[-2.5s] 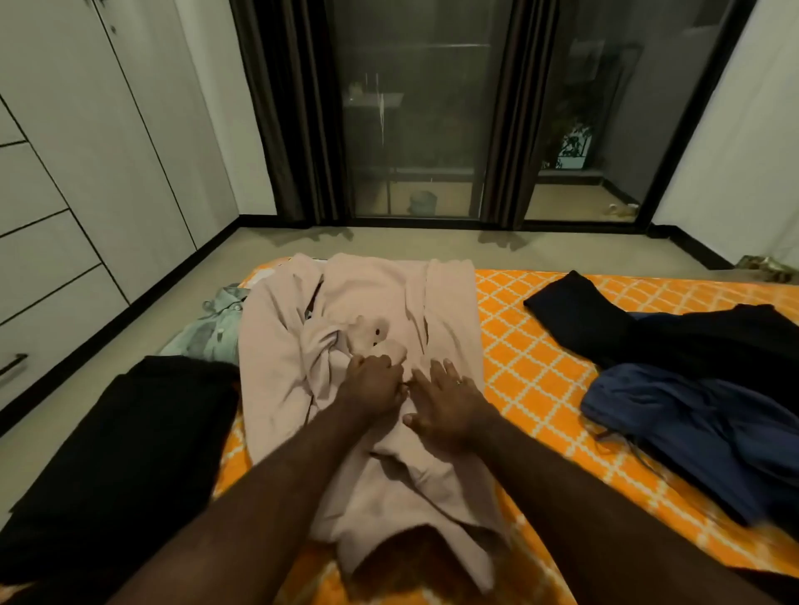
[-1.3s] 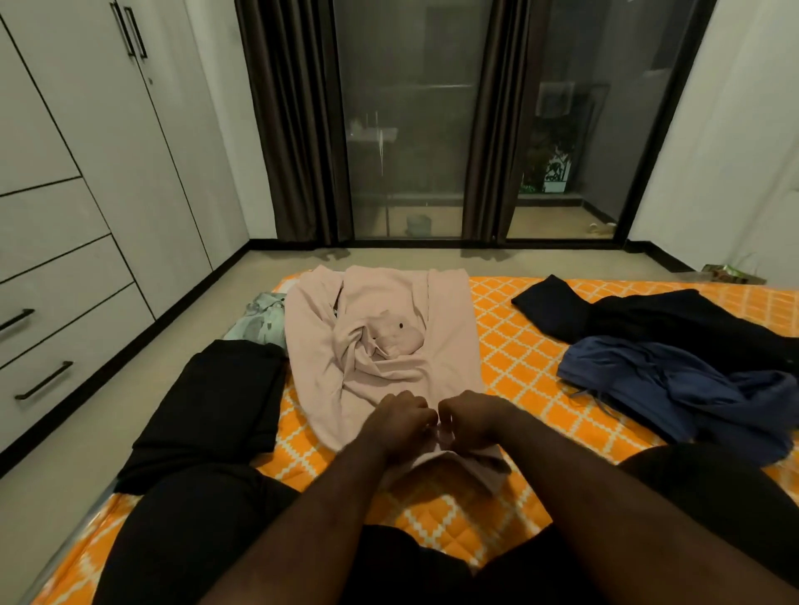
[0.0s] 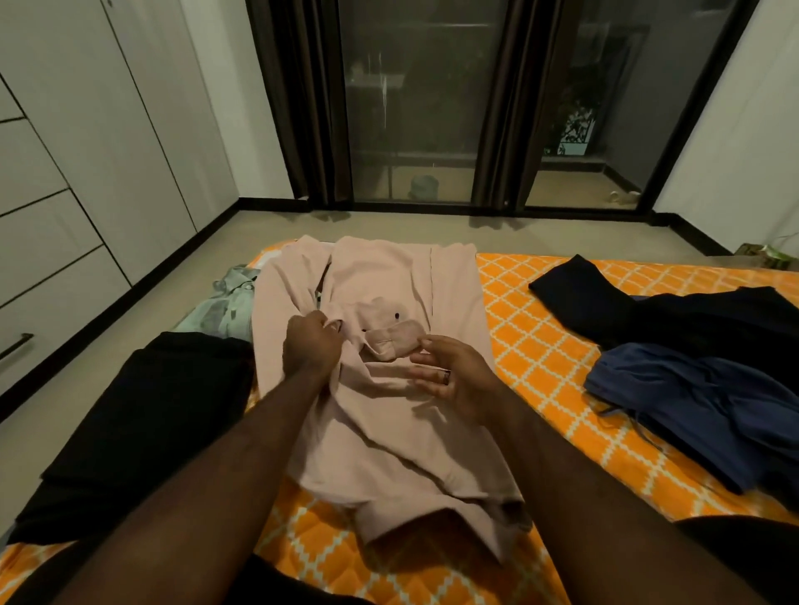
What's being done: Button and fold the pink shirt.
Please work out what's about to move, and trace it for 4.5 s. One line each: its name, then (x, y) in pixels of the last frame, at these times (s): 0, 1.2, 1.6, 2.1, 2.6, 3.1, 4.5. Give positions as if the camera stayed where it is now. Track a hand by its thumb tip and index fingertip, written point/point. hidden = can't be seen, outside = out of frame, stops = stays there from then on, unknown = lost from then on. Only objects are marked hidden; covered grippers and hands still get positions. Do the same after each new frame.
pink button-up shirt: (385, 372) (399, 373) (400, 378) (390, 378) (384, 378) (392, 356) (383, 364)
left hand: (332, 321)/(326, 332) (447, 360)/(459, 340) (433, 333)/(415, 362) (433, 356)/(410, 367) (426, 349)/(410, 361) (427, 357)/(409, 385) (394, 389)/(383, 352)
right hand: (423, 345)/(416, 343) (504, 264)/(517, 229) (521, 258)/(538, 219) (482, 229)/(493, 202) (470, 311)/(490, 292) (468, 407)/(497, 413) (416, 413)/(425, 368)

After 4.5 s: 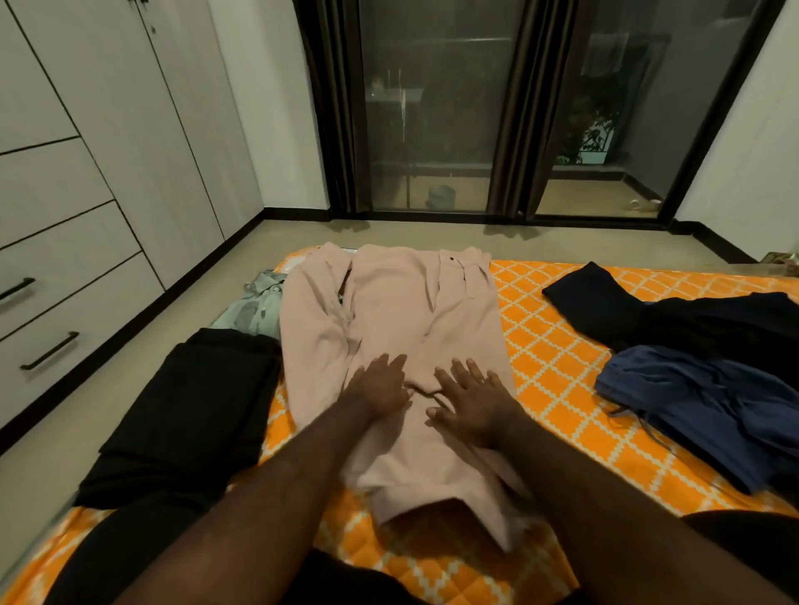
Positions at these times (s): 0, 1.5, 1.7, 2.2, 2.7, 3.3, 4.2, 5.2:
pink button-up shirt: (399, 362) (439, 361) (443, 367) (444, 376) (440, 382) (439, 382) (440, 358) (408, 343)
left hand: (409, 385)/(399, 351) (452, 377)/(451, 369) (472, 419)/(467, 378) (455, 456)/(445, 424) (501, 570)/(497, 489) (448, 433)/(421, 415) (370, 324)/(372, 340) (348, 302)/(357, 296)
right hand: (430, 407)/(439, 366) (449, 417)/(444, 387) (469, 420)/(462, 401) (489, 463)/(496, 422) (479, 457)/(485, 439) (477, 409)/(484, 415) (392, 395)/(383, 390) (371, 282)/(385, 280)

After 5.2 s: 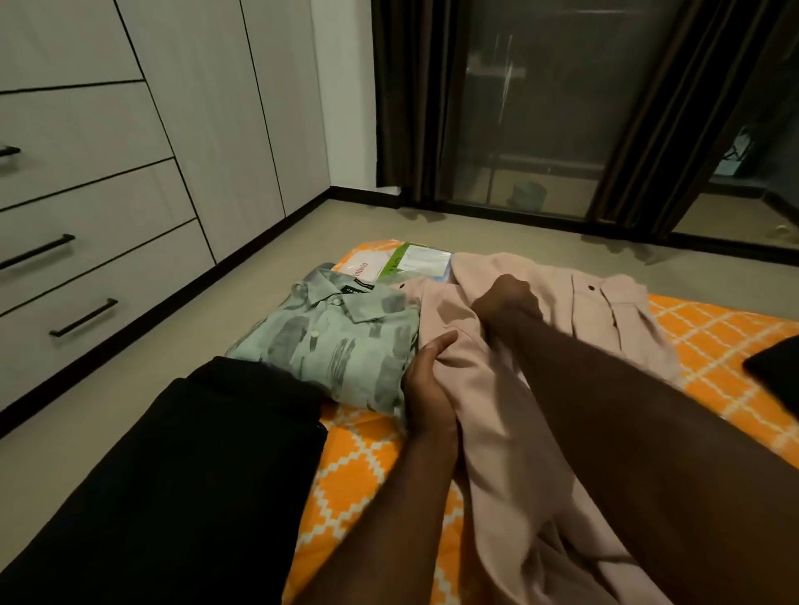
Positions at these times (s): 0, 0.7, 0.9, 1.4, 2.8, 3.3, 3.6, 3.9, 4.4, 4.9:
pink button-up shirt: (524, 418) (566, 426) (560, 417) (564, 416) (664, 533) (644, 518) (631, 484) (599, 462) (603, 465) (607, 473)
left hand: (443, 343)/(457, 333) (466, 332)/(494, 323) (462, 323)/(499, 314) (415, 282)/(472, 262) (689, 383)/(705, 311) (713, 473)/(722, 305) (671, 437)/(667, 305) (583, 408)/(550, 314) (583, 400)/(571, 425) (588, 377)/(593, 387)
right hand: (470, 306)/(489, 305) (515, 311)/(522, 287) (491, 309)/(508, 288) (572, 262)/(579, 266) (766, 295)/(623, 344) (631, 340)/(590, 352) (644, 224)/(621, 227) (588, 265)/(589, 279) (617, 379)/(633, 385) (596, 356)/(613, 359)

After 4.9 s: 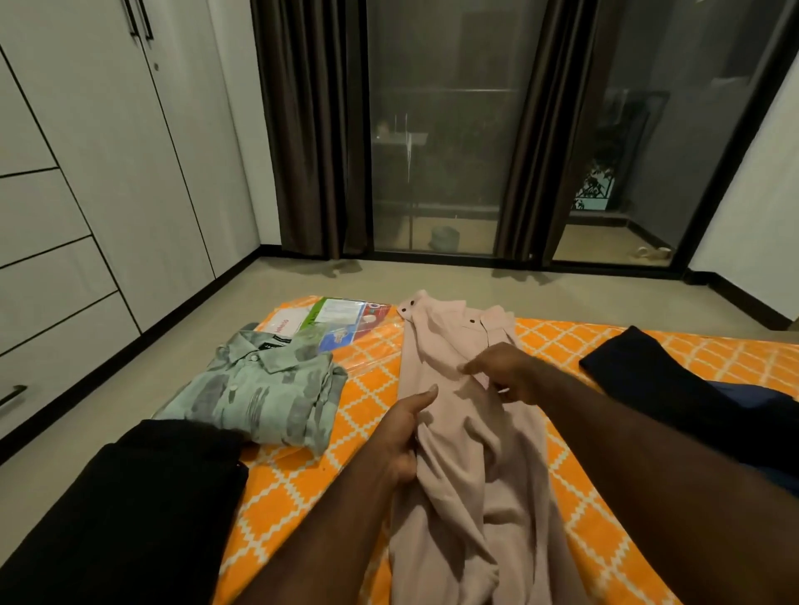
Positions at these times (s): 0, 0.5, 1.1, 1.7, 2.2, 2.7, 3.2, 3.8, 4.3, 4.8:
pink button-up shirt: (472, 462) (467, 450) (474, 457) (471, 449) (466, 449) (471, 467) (479, 497) (479, 497) (471, 448) (467, 432)
left hand: (444, 390)/(456, 397) (394, 351)/(428, 358) (417, 293)/(441, 304) (437, 302)/(456, 312) (420, 355)/(413, 343) (454, 443)/(429, 454) (445, 469)/(440, 474) (428, 437)/(405, 423) (431, 311)/(424, 317) (438, 317)/(426, 301)
right hand: (458, 373)/(471, 374) (434, 314)/(438, 306) (462, 325)/(446, 336) (497, 279)/(472, 276) (484, 355)/(486, 356) (477, 425)/(487, 429) (487, 448)/(497, 476) (537, 429)/(546, 432) (507, 323)/(515, 339) (492, 324)/(489, 313)

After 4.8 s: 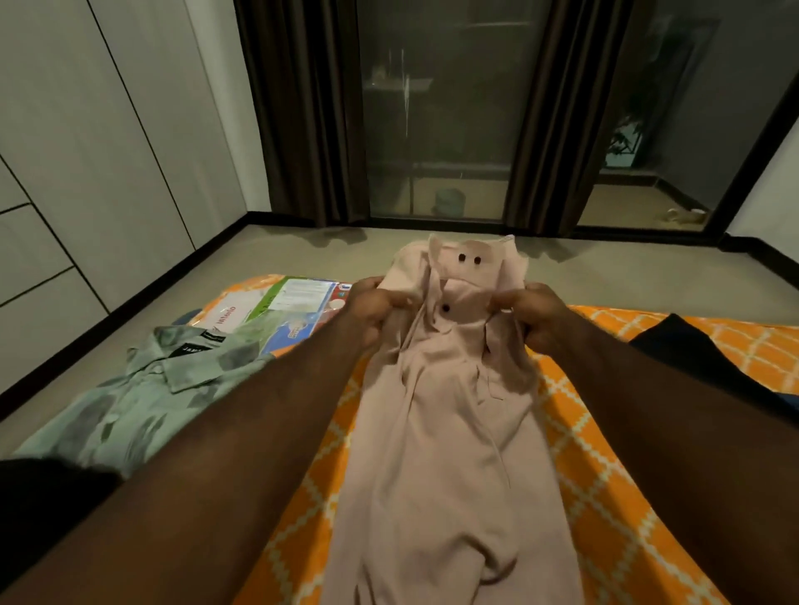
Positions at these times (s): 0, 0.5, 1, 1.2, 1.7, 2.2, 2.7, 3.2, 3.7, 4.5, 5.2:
pink button-up shirt: (449, 462) (453, 531) (452, 574) (457, 590) (451, 570) (451, 565) (457, 576) (455, 592) outside outside outside
left hand: (416, 307)/(403, 284) (422, 438)/(417, 383) (410, 478)/(411, 427) (420, 447)/(427, 421) (449, 539)/(461, 454) (401, 456)/(376, 425) (398, 440)/(350, 418) (416, 435)/(394, 397) (379, 563)/(386, 483) outside outside
right hand: (489, 315)/(486, 300) (491, 434)/(491, 403) (531, 447)/(529, 481) (525, 378)/(519, 418) (445, 501)/(443, 423) (510, 442)/(506, 441) (513, 415)/(517, 437) (500, 443)/(501, 452) (525, 576)/(571, 498) outside outside

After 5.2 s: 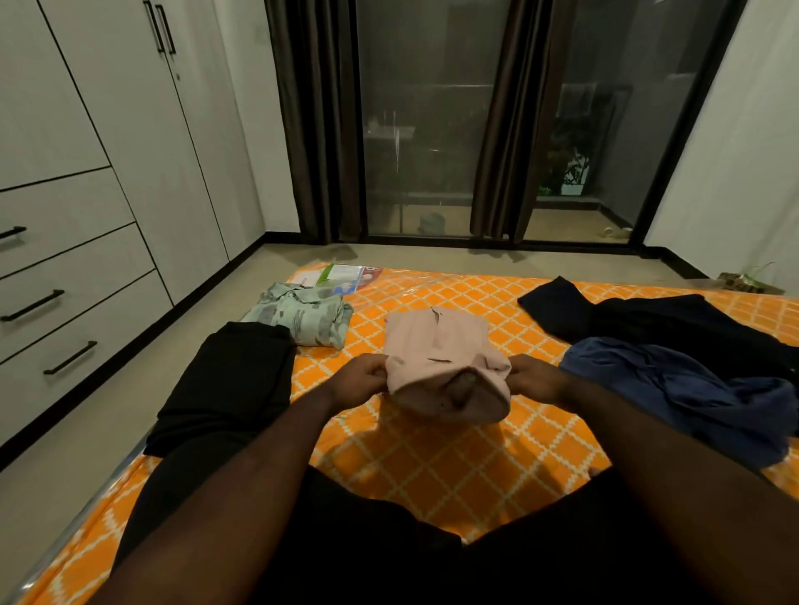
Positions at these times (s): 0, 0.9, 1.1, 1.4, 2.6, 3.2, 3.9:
pink button-up shirt: (443, 364) (439, 343) (440, 364) (439, 362) (342, 273) (289, 305) (282, 294)
left hand: (393, 379)/(405, 379) (397, 314)/(404, 304) (404, 334)/(392, 340) (400, 335)/(372, 347) (319, 270)/(315, 239) (271, 307)/(271, 283) (356, 303)/(349, 278)
right hand: (497, 388)/(485, 392) (479, 318)/(465, 316) (476, 343)/(479, 355) (487, 329)/(506, 348) (358, 268)/(377, 259) (310, 300)/(342, 290) (375, 302)/(394, 296)

